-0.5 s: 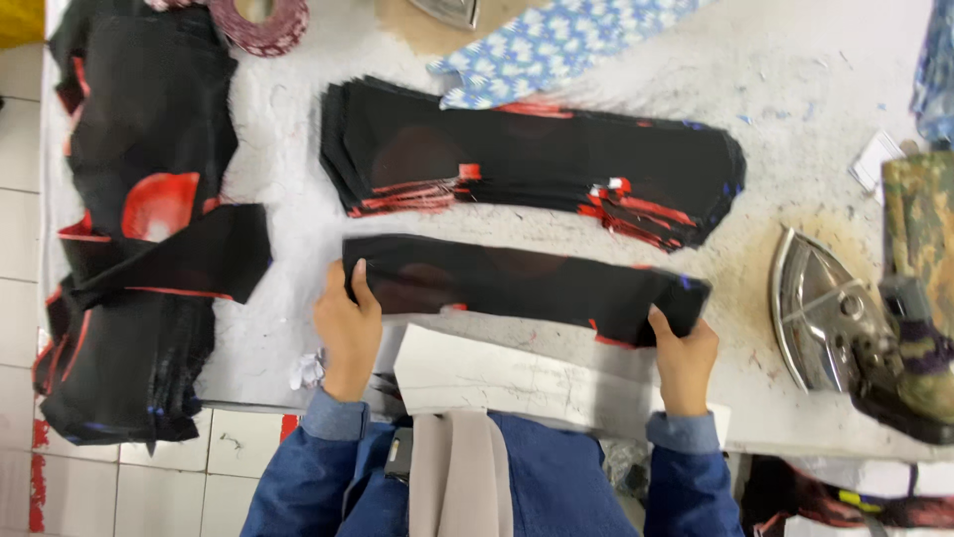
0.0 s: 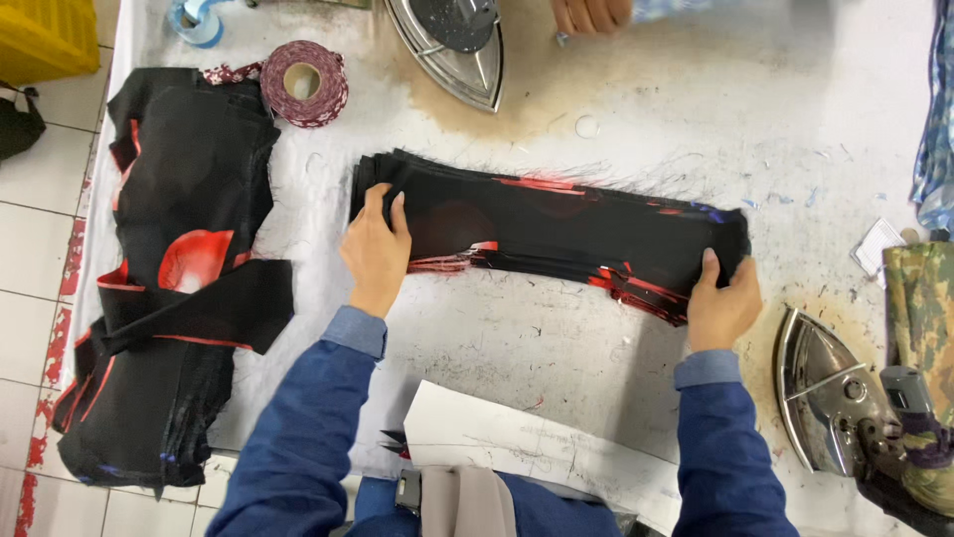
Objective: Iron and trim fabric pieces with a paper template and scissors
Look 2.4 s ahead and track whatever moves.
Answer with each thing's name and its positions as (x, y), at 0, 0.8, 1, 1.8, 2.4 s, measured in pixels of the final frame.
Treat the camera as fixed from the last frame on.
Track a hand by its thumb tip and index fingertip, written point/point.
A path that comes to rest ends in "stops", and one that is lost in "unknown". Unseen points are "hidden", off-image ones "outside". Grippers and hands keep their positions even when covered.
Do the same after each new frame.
black fabric strip with red round print: (186, 306) (308, 366) (436, 423) (495, 377) (481, 388)
left hand: (393, 199)/(385, 189) (382, 426)/(394, 423) (443, 467)/(460, 431) (366, 376)/(373, 381) (530, 379)/(527, 353)
right hand: (716, 251)/(729, 260) (546, 388)/(563, 342) (545, 444)/(519, 433) (708, 403)/(689, 383) (553, 367)/(554, 356)

